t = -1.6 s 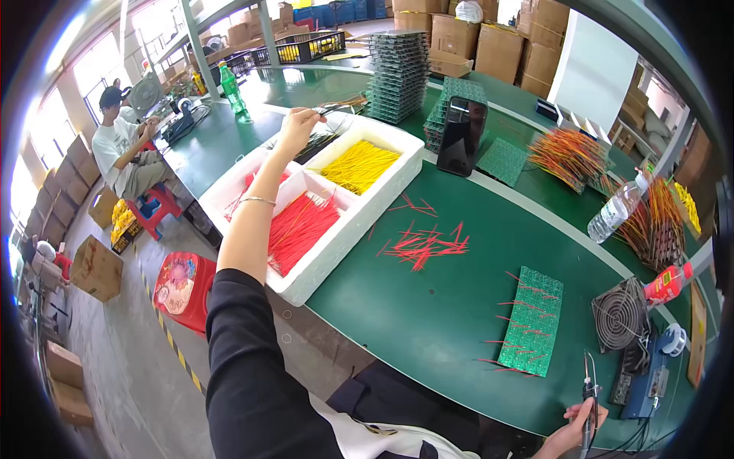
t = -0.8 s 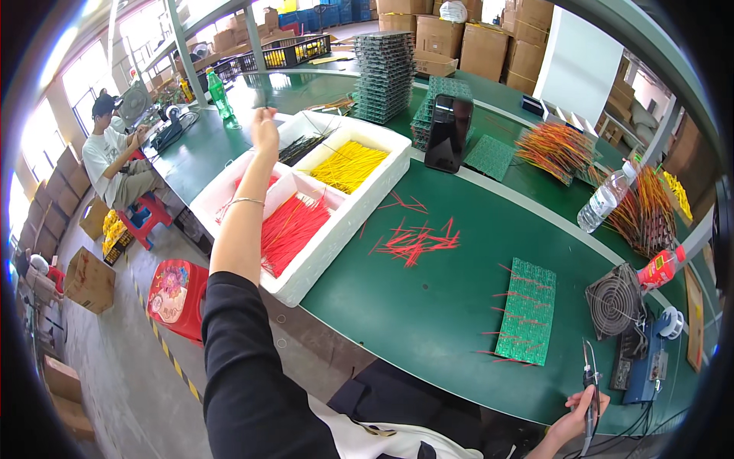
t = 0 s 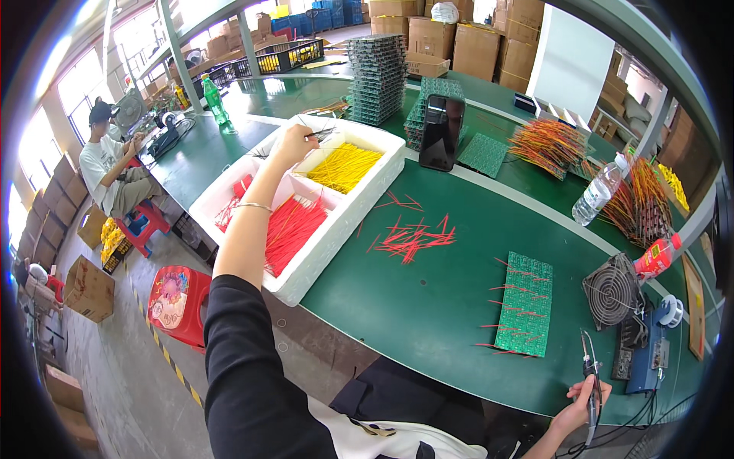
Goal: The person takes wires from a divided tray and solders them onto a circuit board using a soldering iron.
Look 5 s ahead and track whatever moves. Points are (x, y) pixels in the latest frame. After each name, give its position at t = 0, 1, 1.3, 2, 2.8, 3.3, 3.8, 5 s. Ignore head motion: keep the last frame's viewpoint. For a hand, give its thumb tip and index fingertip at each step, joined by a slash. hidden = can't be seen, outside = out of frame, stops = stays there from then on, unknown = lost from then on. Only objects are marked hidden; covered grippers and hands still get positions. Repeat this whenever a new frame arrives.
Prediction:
soldering iron: (593, 379) (594, 379) (595, 375) (594, 374) (596, 373) (607, 374) stops
bunch of black wires: (317, 133) (310, 135) (306, 139) (327, 117) (338, 101) (310, 133) (315, 132) (278, 93)
left hand: (316, 145)/(311, 143) (319, 140)/(310, 142) (314, 145)/(308, 150) (331, 134)/(325, 128) (343, 115)/(335, 115) (309, 142)/(306, 140) (310, 139)/(307, 139) (289, 96)/(288, 102)
right hand: (594, 376)/(590, 384) (596, 374)/(596, 380) (597, 371)/(596, 381) (597, 374)/(596, 384) (598, 373)/(594, 383) (614, 384)/(605, 388) (612, 383)/(606, 391) (609, 380)/(611, 382)

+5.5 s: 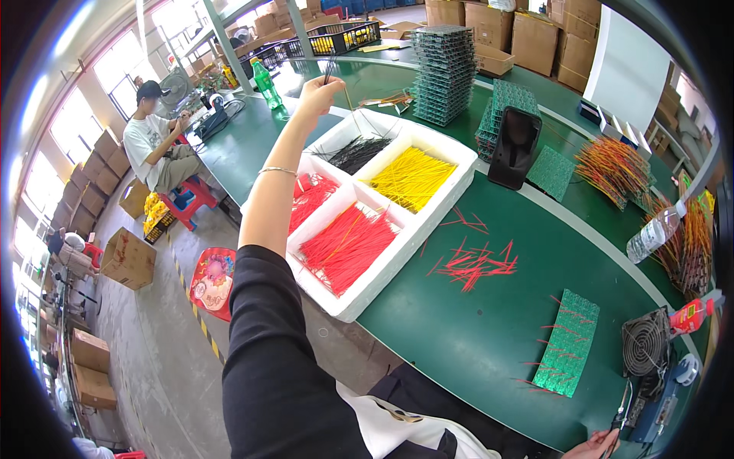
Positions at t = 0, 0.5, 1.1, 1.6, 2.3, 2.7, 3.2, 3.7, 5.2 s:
soldering iron: (617, 425) (618, 423) (617, 424) (617, 425) (616, 424) (609, 429) (608, 429) (641, 364) (607, 339)
bunch of black wires: (328, 75) (334, 90) (327, 77) (342, 88) (408, 91) hidden hidden hidden (539, 269)
left hand: (345, 85)/(341, 85) (347, 99)/(341, 102) (337, 83)/(332, 89) (341, 94)/(338, 108) (412, 102)/(397, 107) (429, 175)/(455, 187) unknown
right hand: (618, 428)/(615, 435) (618, 427)/(613, 437) (619, 430)/(610, 435) (620, 430)/(610, 437) (620, 429)/(609, 436) (612, 430)/(606, 434) (610, 426)/(607, 431) (633, 357)/(642, 356) (601, 334)/(605, 337)

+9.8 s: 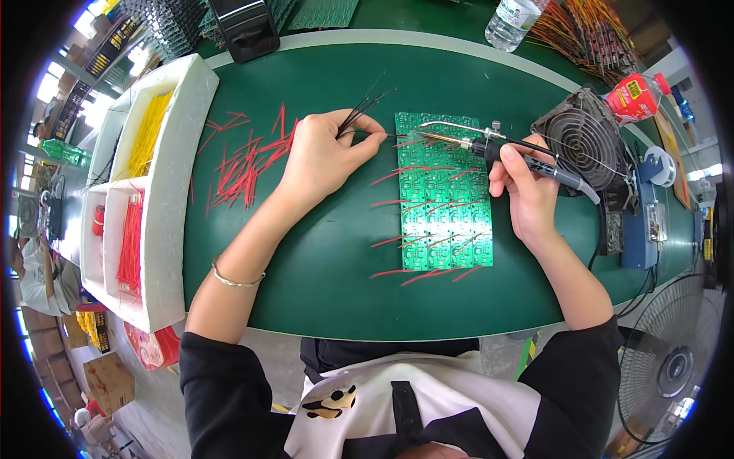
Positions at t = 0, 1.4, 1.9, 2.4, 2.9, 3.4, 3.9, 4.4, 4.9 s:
left hand: (374, 138)/(372, 136) (378, 134)/(372, 127) (372, 130)/(367, 127) (372, 129)/(367, 128) (373, 129)/(367, 128) (375, 128)/(367, 129) (374, 129)/(368, 128) (374, 128)/(368, 127) (374, 123)/(368, 125)

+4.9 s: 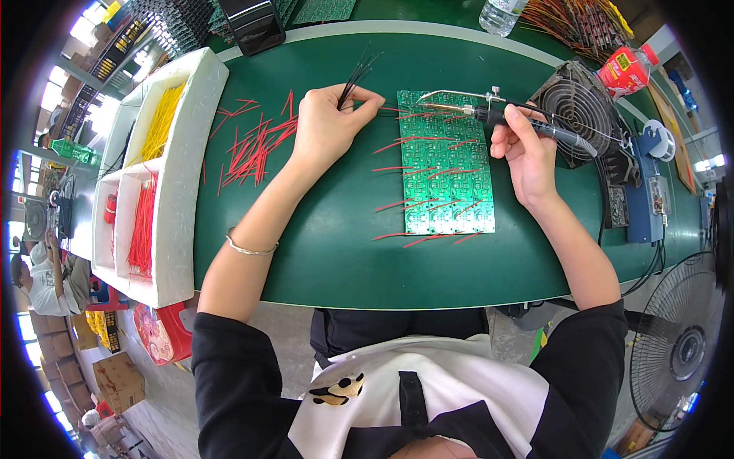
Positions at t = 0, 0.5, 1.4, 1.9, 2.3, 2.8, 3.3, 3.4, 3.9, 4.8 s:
bunch of black wires: (352, 84) (352, 86) (351, 80) (348, 80) (346, 79) (346, 80) (340, 81) (336, 80) (339, 79) (346, 79)

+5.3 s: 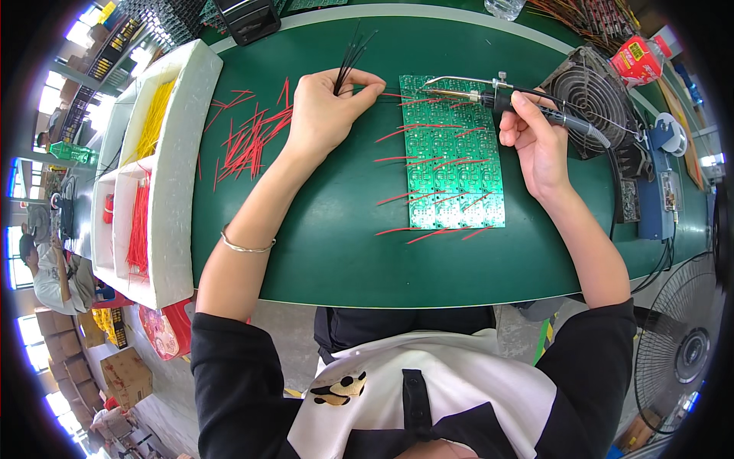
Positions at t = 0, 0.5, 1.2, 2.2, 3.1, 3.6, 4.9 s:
soldering iron: (520, 104) (519, 106) hidden (521, 106) (525, 103) (535, 106) (531, 115)
bunch of black wires: (347, 65) (349, 66) (350, 65) (352, 65) (350, 65) (349, 70) (343, 88)
left hand: (378, 89)/(371, 89) (377, 91)/(372, 91) (376, 90)/(372, 90) (377, 91)/(372, 91) (377, 91)/(371, 91) (374, 91)/(371, 93) (357, 95)/(351, 99)

